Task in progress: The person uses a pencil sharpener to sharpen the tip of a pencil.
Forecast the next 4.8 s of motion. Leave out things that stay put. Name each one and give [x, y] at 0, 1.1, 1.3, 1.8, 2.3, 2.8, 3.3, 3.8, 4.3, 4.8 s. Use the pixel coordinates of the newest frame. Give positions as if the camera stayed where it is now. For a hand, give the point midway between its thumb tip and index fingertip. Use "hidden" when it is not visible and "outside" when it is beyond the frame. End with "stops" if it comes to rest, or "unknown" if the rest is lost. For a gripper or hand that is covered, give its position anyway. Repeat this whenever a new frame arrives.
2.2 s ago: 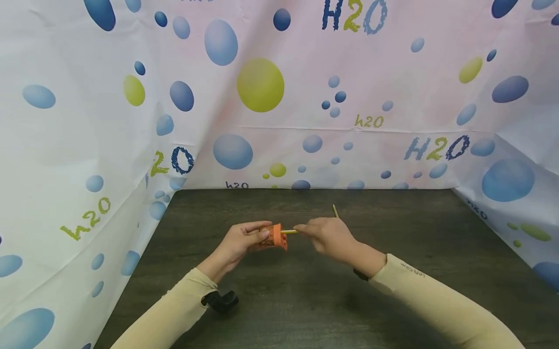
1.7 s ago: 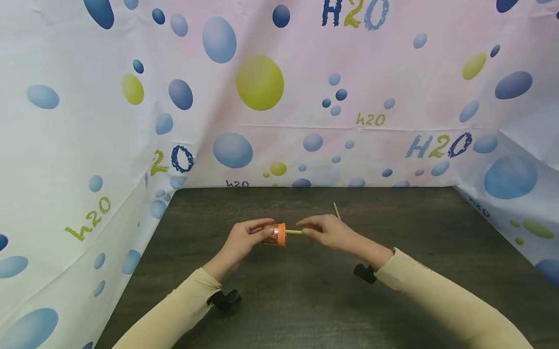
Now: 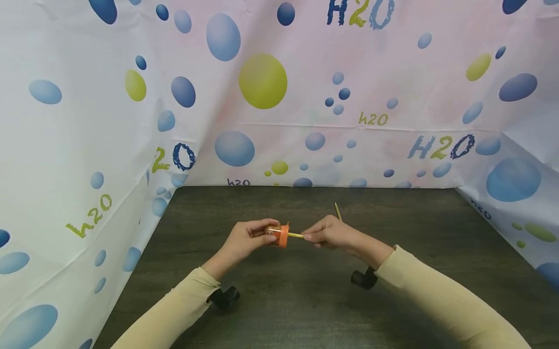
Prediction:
orange pencil sharpener: [279, 235] [279, 230] [285, 236] [282, 233] [291, 239] [280, 232] [290, 237] [281, 229] [278, 232] [275, 233]
yellow pencil: [307, 238] [307, 229] [312, 238] [309, 228] [318, 244] [308, 228] [316, 243] [309, 224] [307, 231] [303, 232]
left hand: [277, 231] [278, 225] [281, 232] [278, 223] [287, 237] [276, 224] [288, 234] [277, 221] [277, 228] [273, 225]
right hand: [301, 239] [302, 233] [307, 240] [308, 229] [313, 249] [305, 231] [310, 247] [311, 226] [302, 235] [297, 236]

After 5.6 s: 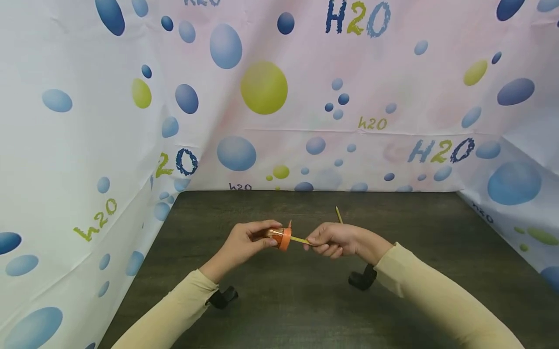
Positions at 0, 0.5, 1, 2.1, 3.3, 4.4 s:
yellow pencil: [308, 242] [304, 228] [309, 235] [311, 237] [308, 233] [308, 232]
left hand: [277, 234] [271, 221] [280, 232] [283, 232] [280, 228] [279, 229]
right hand: [304, 247] [304, 230] [305, 242] [308, 246] [303, 235] [306, 235]

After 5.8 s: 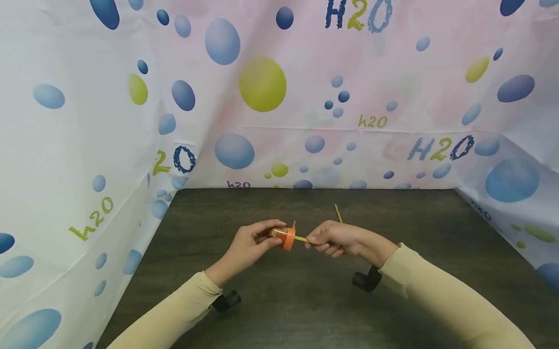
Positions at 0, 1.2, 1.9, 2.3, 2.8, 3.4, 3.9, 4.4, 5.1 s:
yellow pencil: [312, 241] [309, 239] [308, 234] [307, 241] [306, 231] [306, 230] [306, 230] [305, 233] [311, 245]
left hand: [282, 232] [281, 231] [280, 228] [279, 231] [276, 224] [277, 222] [276, 222] [276, 221] [282, 235]
right hand: [306, 245] [302, 244] [302, 238] [299, 248] [303, 233] [299, 236] [300, 233] [296, 236] [306, 250]

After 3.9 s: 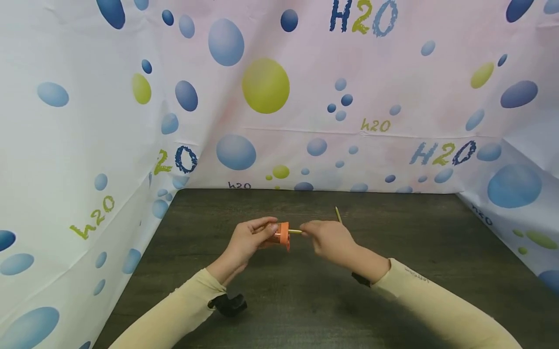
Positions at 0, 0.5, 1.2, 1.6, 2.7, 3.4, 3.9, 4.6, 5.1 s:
yellow pencil: [307, 233] [306, 236] [312, 248] [305, 231] [303, 227] [313, 245] [305, 230] [312, 248] [305, 233]
left hand: [277, 224] [277, 223] [283, 237] [275, 224] [273, 219] [283, 236] [275, 224] [283, 239] [274, 227]
right hand: [301, 236] [297, 238] [307, 253] [300, 235] [299, 232] [310, 249] [305, 232] [306, 252] [305, 234]

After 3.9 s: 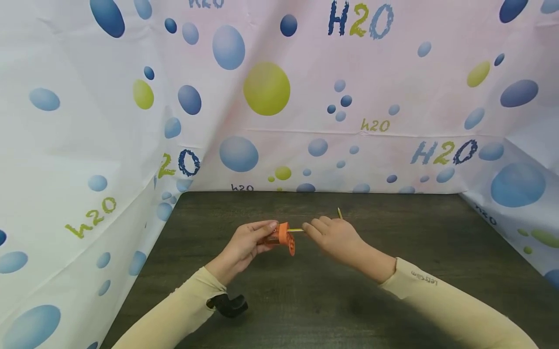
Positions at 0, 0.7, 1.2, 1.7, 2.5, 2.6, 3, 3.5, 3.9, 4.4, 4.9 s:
yellow pencil: [307, 230] [313, 248] [306, 233] [308, 241] [310, 234] [310, 234] [308, 237] [310, 239] [310, 244] [309, 236] [314, 244]
left hand: [276, 224] [285, 238] [276, 227] [281, 237] [281, 230] [282, 231] [281, 228] [284, 233] stops
right hand: [306, 231] [307, 251] [306, 234] [303, 249] [302, 238] [301, 241] [300, 242] [304, 245] [303, 249] [308, 235] [303, 246]

